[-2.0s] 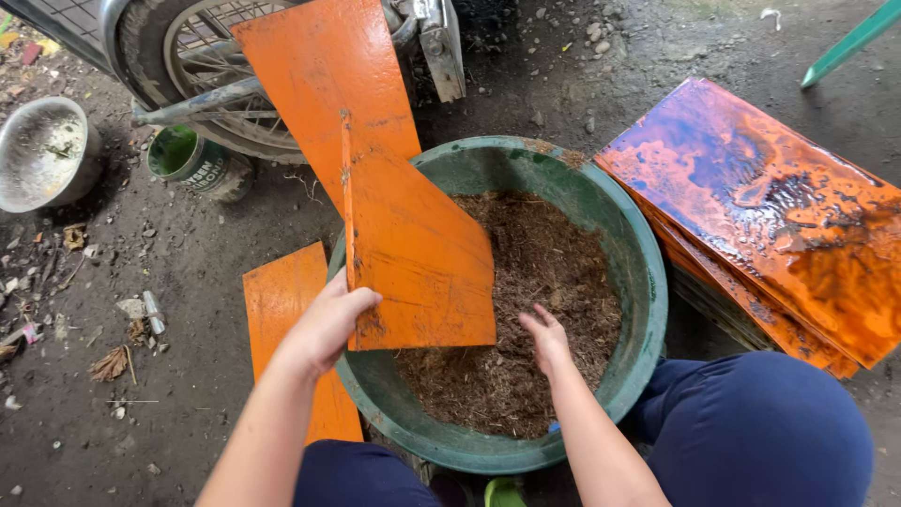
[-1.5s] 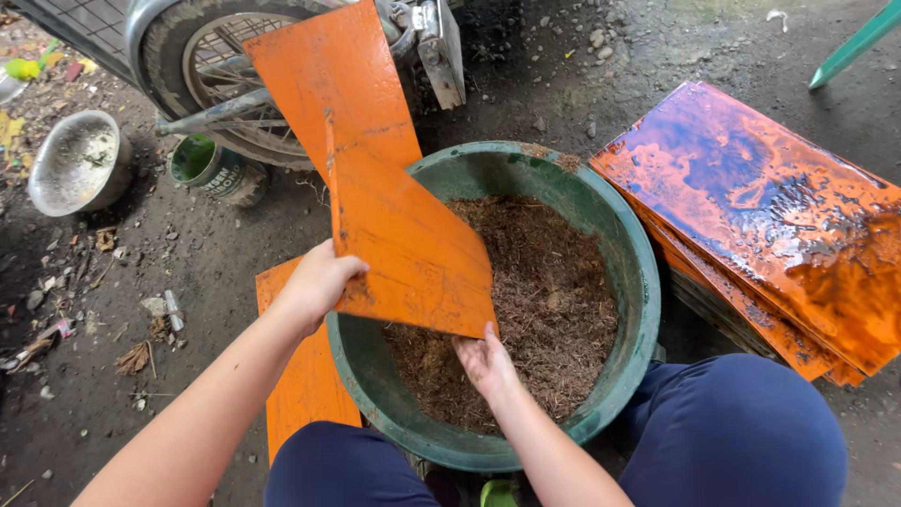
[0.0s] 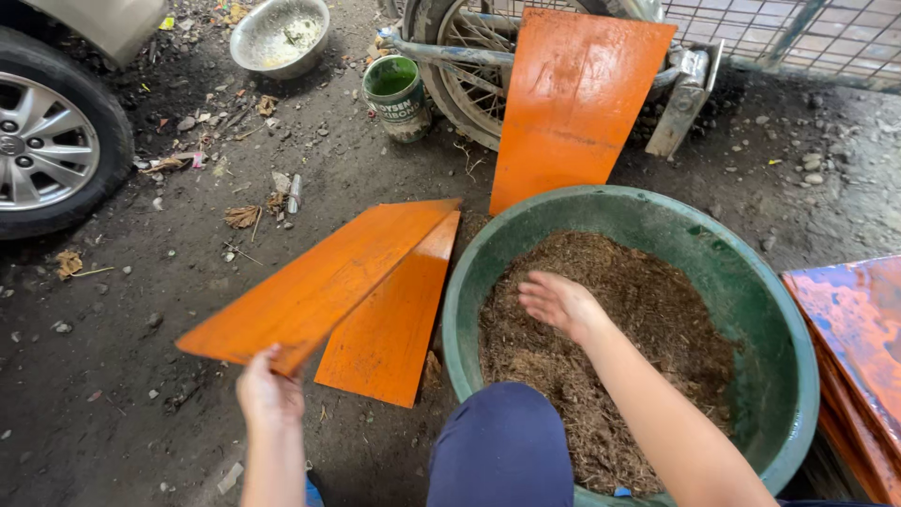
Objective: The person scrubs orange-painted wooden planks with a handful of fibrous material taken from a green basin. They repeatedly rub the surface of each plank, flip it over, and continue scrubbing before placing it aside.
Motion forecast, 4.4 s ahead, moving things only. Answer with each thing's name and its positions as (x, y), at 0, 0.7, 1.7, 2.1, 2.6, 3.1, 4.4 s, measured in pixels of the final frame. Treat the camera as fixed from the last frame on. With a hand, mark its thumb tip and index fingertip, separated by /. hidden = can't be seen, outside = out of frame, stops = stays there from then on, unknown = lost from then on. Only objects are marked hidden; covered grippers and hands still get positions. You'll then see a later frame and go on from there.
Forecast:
orange plank with scuff marks: (331, 279) (364, 299) (433, 299) stops
orange plank with dark oily stains: (862, 331) (862, 331) (862, 331) (862, 331) (888, 406) outside (654, 285)
left hand: (273, 344)/(270, 333) (400, 376)/(380, 364) (469, 251)/(455, 233) (516, 232)/(506, 205) (527, 256)/(517, 234) (539, 268)/(533, 243) (543, 339)/(550, 355)
right hand: (541, 275)/(530, 274) (608, 360)/(597, 360) outside outside outside outside (595, 346)/(586, 356)

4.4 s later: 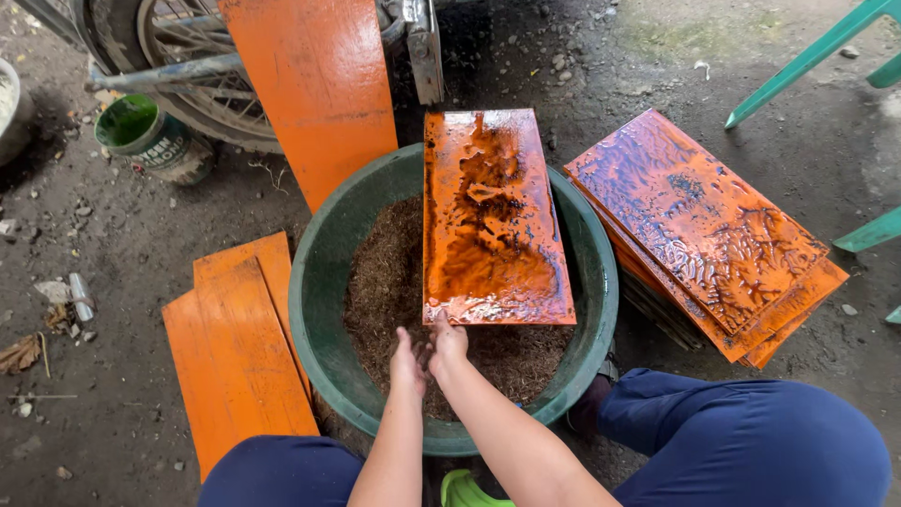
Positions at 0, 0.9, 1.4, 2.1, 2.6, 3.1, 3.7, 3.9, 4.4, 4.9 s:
orange plank with dark oily stains: (493, 214) (486, 232) (480, 238) (429, 254) (344, 266) (299, 245) (335, 255) (336, 260) (353, 264) (360, 270)
handful of brown fibrous material: hidden hidden hidden hidden hidden hidden (492, 366) (492, 366) (503, 337) (498, 260)
left hand: (397, 315)/(418, 324) (427, 329)/(413, 323) (404, 210)/(393, 191) (374, 115)/(360, 146) (297, 202)/(300, 214) (254, 175)/(264, 184) (281, 232)/(274, 207) (286, 235)/(275, 210) (322, 256)/(295, 226) (322, 257)/(295, 225)
right hand: (442, 297)/(441, 309) (541, 222)/(550, 219) (516, 191)/(515, 186) (476, 284)/(480, 276) (442, 331)/(438, 307) (431, 321)/(424, 287) (461, 379)/(476, 335) (466, 401)/(466, 348) (490, 347)/(505, 318) (479, 274)/(488, 242)

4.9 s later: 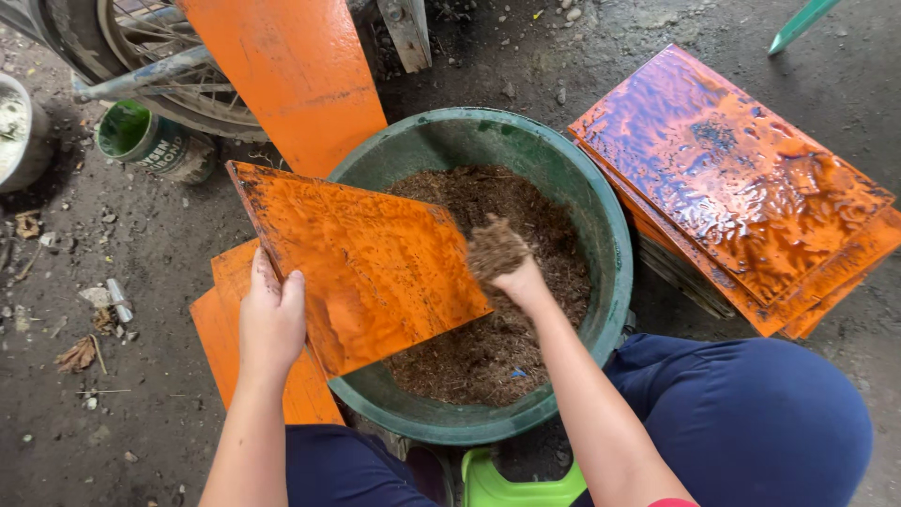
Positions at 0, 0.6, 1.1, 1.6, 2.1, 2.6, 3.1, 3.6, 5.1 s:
orange plank with dark oily stains: (366, 261) (331, 266) (344, 243) (345, 244) (340, 247) (355, 239) (348, 241) (365, 237) (354, 235)
handful of brown fibrous material: (496, 251) (431, 252) (419, 271) (421, 278) (402, 271) (303, 242) (346, 303) (289, 210) (454, 236)
left hand: (294, 276)/(265, 243) (262, 278)/(244, 246) (274, 247)/(261, 216) (271, 241)/(259, 208) (249, 241)/(245, 227) (257, 235)/(264, 218) (250, 240)/(260, 226) (267, 230)/(277, 215) (301, 245)/(287, 218)
right hand: (473, 269)/(484, 231) (415, 266)/(425, 252) (407, 263)/(415, 251) (410, 282)/(417, 262) (400, 287)/(421, 249) (308, 262)/(303, 216) (350, 327)/(345, 275) (297, 229)/(283, 187) (451, 241)/(451, 219)

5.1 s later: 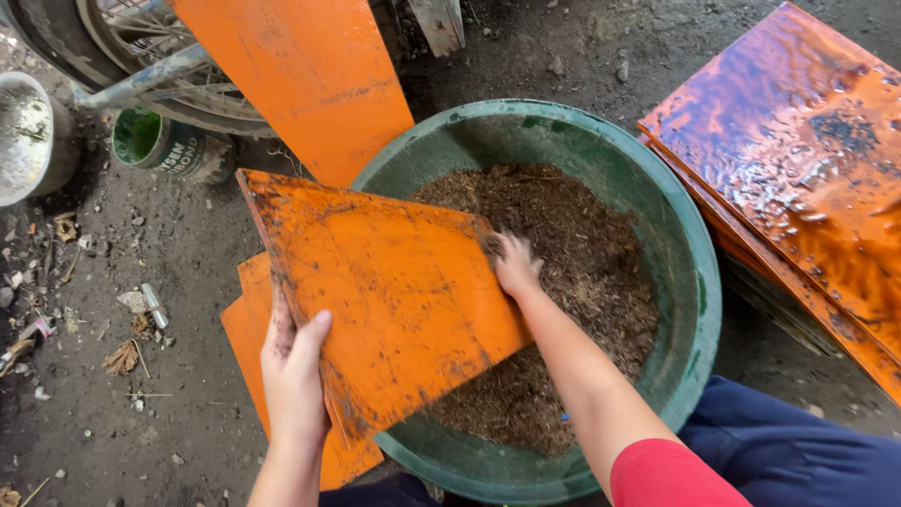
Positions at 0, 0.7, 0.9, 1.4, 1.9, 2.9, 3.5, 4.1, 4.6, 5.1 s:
orange plank with dark oily stains: (383, 293) (388, 298) (384, 304) (395, 299) (393, 305) (417, 305) (361, 306) (369, 303) (374, 304) (393, 294)
handful of brown fibrous material: (496, 248) (569, 303) (501, 264) (293, 208) (294, 185) (321, 193) (427, 208) (532, 278) (510, 238) (542, 244)
left hand: (320, 317)/(302, 276) (319, 325)/(294, 281) (325, 323)/(298, 276) (340, 307)/(308, 254) (341, 309)/(303, 258) (372, 302)/(336, 245) (305, 347)/(276, 308) (285, 347)/(271, 307) (289, 373)/(272, 319) (312, 371)/(291, 306)
right hand: (492, 255)/(493, 228) (548, 313)/(549, 284) (496, 264)/(496, 239) (303, 231)/(269, 185) (304, 206)/(288, 168) (316, 225)/(300, 179) (418, 209)/(415, 184) (520, 290)/(523, 265) (509, 225)/(512, 211) (540, 227)/(540, 224)

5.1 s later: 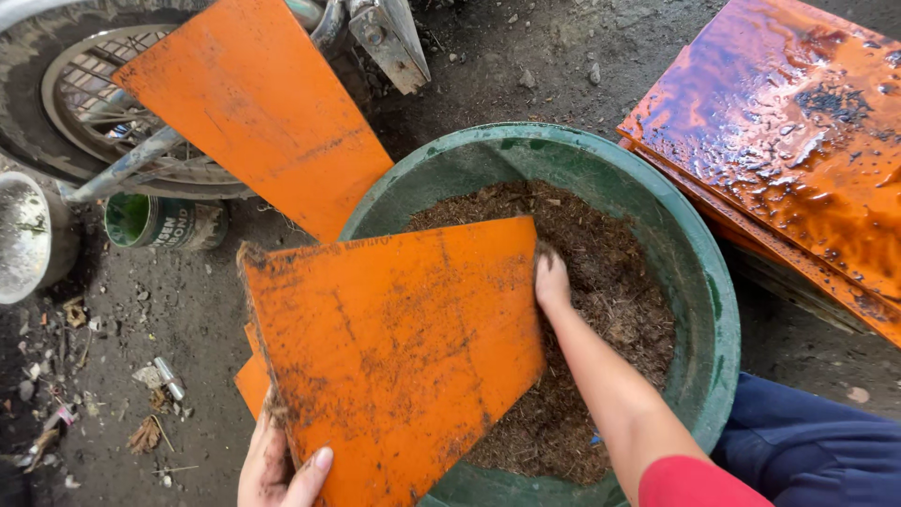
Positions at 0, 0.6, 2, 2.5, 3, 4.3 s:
orange plank with dark oily stains: (397, 349) (384, 363) (414, 344) (410, 339) (431, 328) (393, 347)
handful of brown fibrous material: (545, 261) (405, 378) (633, 399) (531, 412) outside (546, 361)
left hand: (324, 449)/(293, 381) (318, 430)/(289, 376) (339, 361)/(312, 318) (336, 343)/(315, 308) (324, 338)/(332, 303) (269, 383)/(233, 342)
right hand: (540, 244)/(539, 240) (372, 345)/(363, 304) (604, 382)/(597, 329) (518, 333)/(525, 290) (387, 349)/(384, 309) (528, 327)/(520, 315)

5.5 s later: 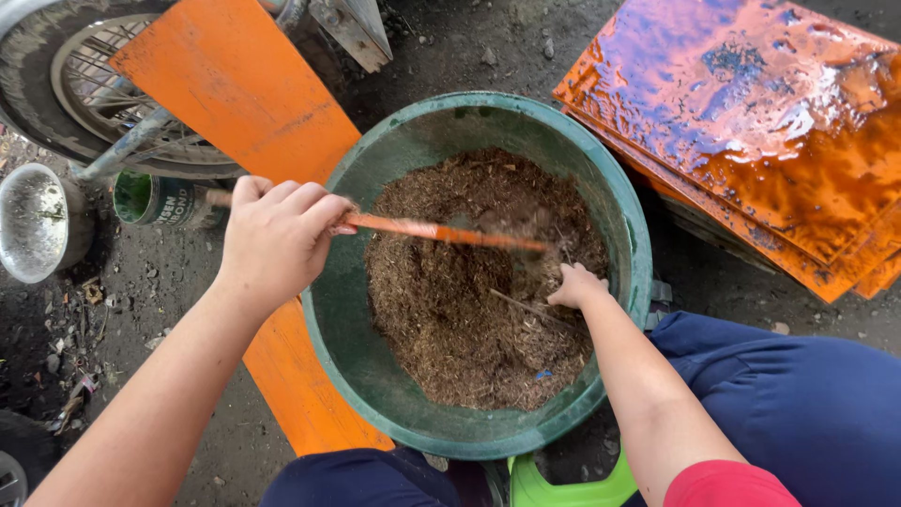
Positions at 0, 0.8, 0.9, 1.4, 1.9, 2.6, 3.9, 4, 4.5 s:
orange plank with dark oily stains: (387, 225) (298, 241) (315, 273) (310, 275) (295, 294) (285, 294) (302, 291) (302, 292) (287, 307)
handful of brown fibrous material: (560, 279) (560, 279) (556, 309) (410, 292) (286, 249) (262, 285) (467, 320) (420, 310) (223, 241)
left hand: (346, 221)/(341, 213) (179, 230)/(159, 224) (214, 247)/(187, 244) (171, 257)/(200, 239) (159, 285)/(178, 266) (153, 284)/(165, 268) (177, 278)/(198, 260) (174, 282)/(188, 264) (156, 302)/(172, 287)
right hand: (542, 306)/(561, 260) (548, 333)/(527, 298) (548, 330)/(530, 302) (430, 296)/(435, 255) (319, 268)/(311, 234) (301, 324)/(298, 279) (491, 336)/(499, 312) (451, 317)/(462, 282) (207, 242)/(230, 195)

